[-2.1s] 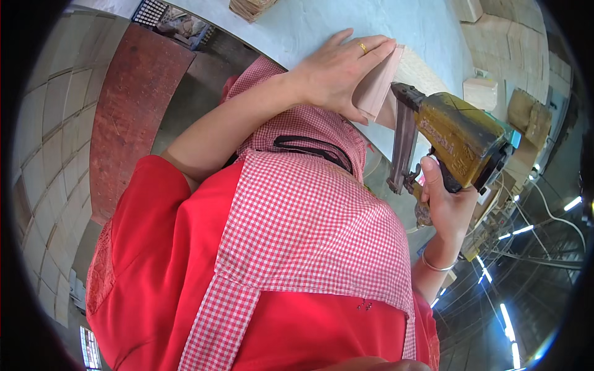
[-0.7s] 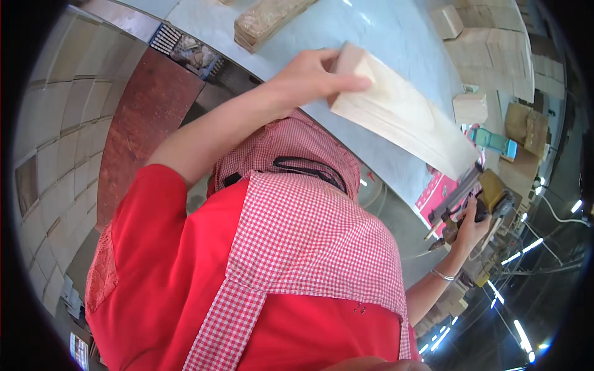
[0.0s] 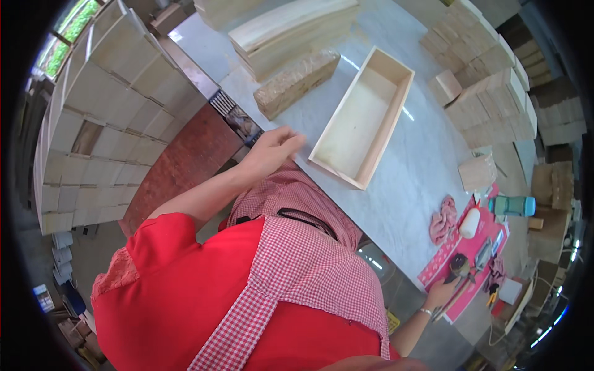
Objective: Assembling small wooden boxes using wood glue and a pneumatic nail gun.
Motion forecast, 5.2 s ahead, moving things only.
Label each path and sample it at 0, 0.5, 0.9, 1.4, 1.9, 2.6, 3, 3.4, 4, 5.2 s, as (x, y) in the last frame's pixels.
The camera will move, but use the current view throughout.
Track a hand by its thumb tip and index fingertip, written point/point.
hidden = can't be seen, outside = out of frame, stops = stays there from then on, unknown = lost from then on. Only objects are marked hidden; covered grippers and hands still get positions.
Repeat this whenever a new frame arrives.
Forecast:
open wooden box: (362, 119) (347, 83) outside (110, 13) (106, 12) (105, 14) stops
long wooden side plank: hidden hidden hidden hidden hidden hidden hidden (311, 12) (320, 19) (317, 99)
small wooden end piece: hidden hidden hidden hidden hidden hidden (473, 170) (478, 180) (442, 214) (407, 216)
left hand: (304, 142)/(302, 141) (298, 119)/(304, 104) (85, 28)/(87, 24) (95, 8)/(91, 19) (109, 18)/(94, 17) (77, 33)/(68, 26) (232, 56)/(236, 56) (301, 22)/(284, 8) (316, 37)/(303, 9) (349, 170)/(381, 140)
right hand: (445, 279)/(459, 279) (464, 234)/(477, 237) (451, 214)/(467, 202) (452, 205)/(452, 207) (439, 193)/(453, 193) (443, 195)/(459, 195) (462, 169)/(480, 191) (466, 174)/(484, 195) (422, 207)/(455, 215) (386, 220)/(422, 206)

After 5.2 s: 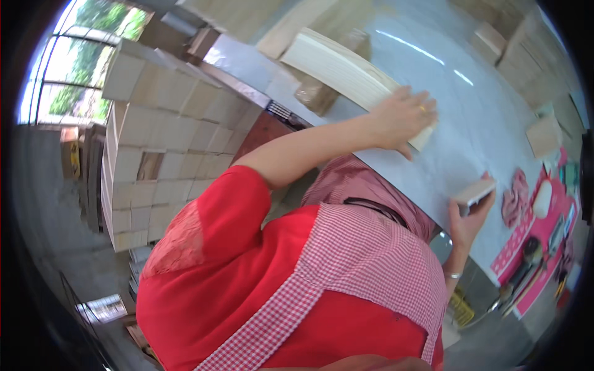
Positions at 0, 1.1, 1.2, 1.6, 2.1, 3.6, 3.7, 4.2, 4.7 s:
long wooden side plank: (357, 82) (394, 111) (394, 111) (395, 111) (393, 112) (396, 115) (399, 113) stops
small wooden end piece: (475, 193) (447, 161) (447, 161) (446, 162) (445, 162) hidden hidden hidden hidden
left hand: (408, 150)/(433, 111) (430, 171)/(463, 132) (430, 171)/(463, 133) (429, 170)/(461, 133) (429, 170)/(459, 133) (427, 160)/(456, 129) (427, 159)/(456, 128) (422, 164)/(451, 127) (422, 163)/(454, 128)
right hand: (454, 200)/(490, 180) (430, 176)/(456, 138) (429, 176)/(456, 138) unknown

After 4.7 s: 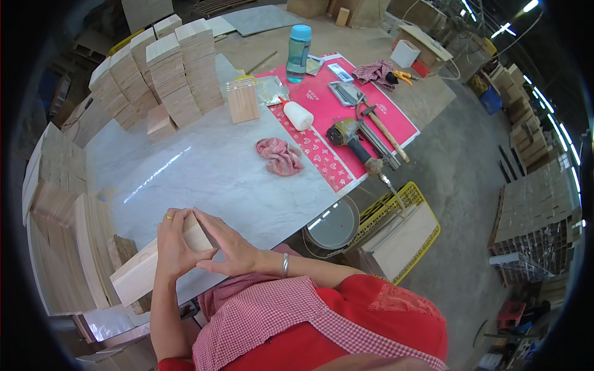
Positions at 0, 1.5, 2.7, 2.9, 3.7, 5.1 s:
pneumatic nail gun: (351, 140) (351, 140) (351, 140) (351, 140) (351, 133) (255, 180)
left hand: (209, 251)/(189, 213) (216, 255)/(193, 214) (215, 255)/(190, 212) (213, 254)/(190, 211) (215, 243)/(191, 205) (217, 240)/(192, 210)
right hand: (204, 266)/(200, 210) (199, 216)/(204, 228) (217, 250)/(200, 210) (219, 264)/(203, 223) (351, 151)/(360, 132) (268, 212)/(253, 186)

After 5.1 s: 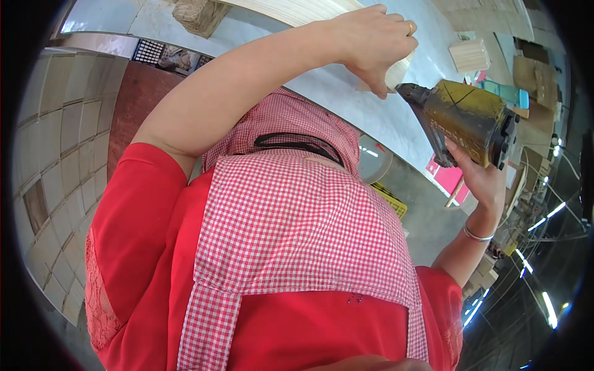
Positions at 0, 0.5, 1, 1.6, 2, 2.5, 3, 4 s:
pneumatic nail gun: (464, 121) (464, 120) (463, 120) (475, 96) (476, 94) (477, 91) (461, 159) (469, 169)
long wooden side plank: (311, 14) (311, 16) (310, 18) (299, 13) (294, 15) (294, 14) (317, 17) (329, 48)
right hand: (449, 146)/(463, 123) (448, 150)/(466, 125) (446, 150)/(461, 127) (459, 126)/(471, 106) unknown

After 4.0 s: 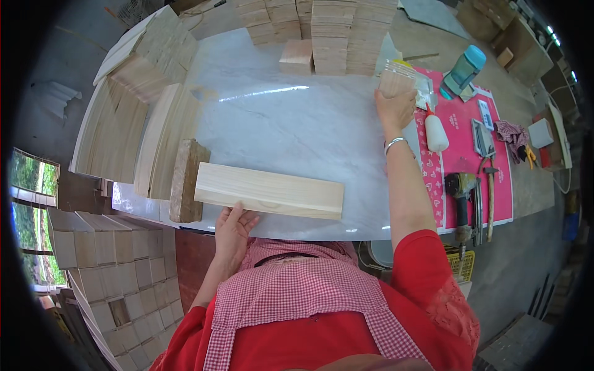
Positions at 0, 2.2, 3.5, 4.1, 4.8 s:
small wooden end piece: (396, 83) hidden (349, 196) (348, 195) hidden
left hand: (239, 205)/(242, 201) (335, 212)/(344, 163) stops

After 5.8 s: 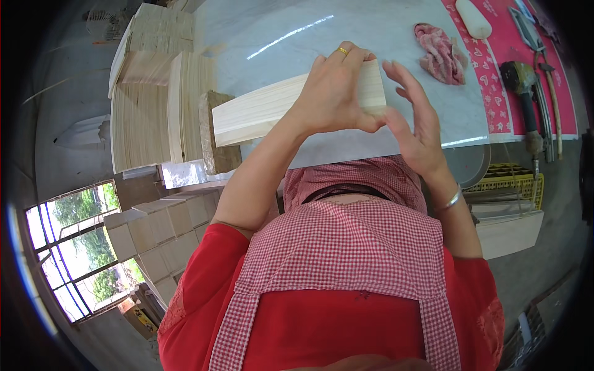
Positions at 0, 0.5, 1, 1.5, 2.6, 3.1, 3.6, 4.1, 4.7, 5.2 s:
pneumatic nail gun: (523, 91) (523, 91) (523, 82) (516, 78) (473, 78) (452, 27) (449, 23) (520, 42) (516, 81) (517, 92)
long wooden side plank: (297, 104) (298, 104) (293, 99) (297, 93) (297, 93) (297, 93) (295, 95) (293, 101) (322, 114) (326, 118)
small wooden end piece: hidden hidden hidden (241, 140) (241, 138) (242, 139) (242, 141) (238, 143) (230, 122) (240, 136)
small wooden end piece: hidden hidden hidden hidden hidden hidden hidden (379, 115) (385, 65) (388, 91)
left hand: (374, 119)/(369, 59) (378, 119)/(368, 59) (386, 109)/(375, 55) (391, 108)/(380, 53) (395, 108)/(375, 55) (397, 114)/(365, 67) (398, 115)/(365, 68) (343, 88)/(318, 59) (333, 117)/(329, 118) (344, 134)/(332, 99)
right hand: (383, 114)/(392, 71) (417, 154)/(426, 112) (524, 104)/(537, 93) (517, 113)/(529, 99) (483, 112)/(478, 69) (460, 60)/(455, 30) (454, 53)/(450, 24) (517, 73)/(522, 50) (516, 97)/(527, 86) (454, 19)/(477, 14)

